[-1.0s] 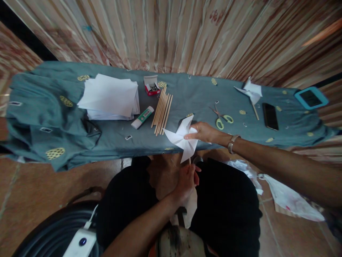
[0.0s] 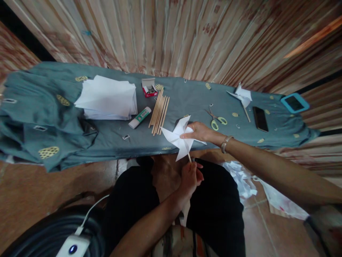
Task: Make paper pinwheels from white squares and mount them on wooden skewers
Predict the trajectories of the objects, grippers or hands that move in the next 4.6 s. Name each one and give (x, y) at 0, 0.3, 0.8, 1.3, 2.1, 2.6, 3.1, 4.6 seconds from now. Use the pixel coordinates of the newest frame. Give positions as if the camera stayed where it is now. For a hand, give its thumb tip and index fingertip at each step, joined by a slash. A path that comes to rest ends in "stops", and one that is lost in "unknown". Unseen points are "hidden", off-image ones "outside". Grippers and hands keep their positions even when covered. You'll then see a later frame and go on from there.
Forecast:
white paper pinwheel on a wooden skewer: (181, 138) (183, 138) (186, 134) (187, 129) (194, 95) (204, 96) (209, 92) (210, 94)
left hand: (198, 160)/(202, 167) (197, 158)/(202, 165) (198, 157)/(204, 163) (198, 151)/(202, 158) (205, 118)/(203, 128) (211, 123)/(208, 132) (210, 126)/(205, 127) (204, 129)/(203, 127)
right hand: (182, 138)/(185, 138) (183, 136)/(189, 138) (183, 129)/(187, 133) (194, 118)/(194, 126) (209, 116)/(205, 118) (204, 119)/(200, 125) (208, 116)/(204, 120) (223, 109)/(219, 117)

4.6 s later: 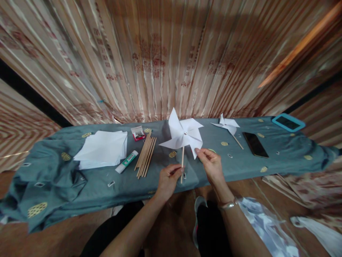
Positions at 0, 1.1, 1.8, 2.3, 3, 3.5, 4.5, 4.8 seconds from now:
right hand: (195, 150)/(196, 156) (191, 153)/(193, 161) (208, 143)/(208, 139) (202, 145)/(203, 143) (190, 151)/(192, 149) (188, 152)/(188, 155) (203, 146)/(203, 144) (198, 148)/(199, 146)

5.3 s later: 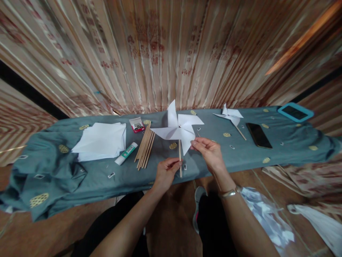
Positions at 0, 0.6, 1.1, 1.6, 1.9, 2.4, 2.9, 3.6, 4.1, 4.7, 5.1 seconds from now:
white paper pinwheel on a wooden skewer: (180, 130) (178, 130) (185, 133) (177, 130) (176, 130) (174, 129) (173, 127) (181, 125) (193, 118) (229, 114) (230, 115)
left hand: (182, 163)/(183, 160) (182, 162)/(182, 160) (185, 168)/(186, 166) (180, 163)/(181, 161) (179, 162)/(180, 160) (178, 161)/(179, 159) (178, 159)/(180, 157) (183, 162)/(184, 158) (183, 164)/(186, 161) (184, 166)/(187, 163) (186, 167)/(189, 165)
right hand: (191, 142)/(193, 141) (189, 142)/(188, 145) (209, 136)/(210, 131) (198, 139)/(198, 135) (193, 141)/(191, 140) (183, 146)/(181, 147) (176, 156)/(175, 154) (180, 151)/(179, 153) (191, 143)/(191, 148) (230, 131)/(232, 134) unknown

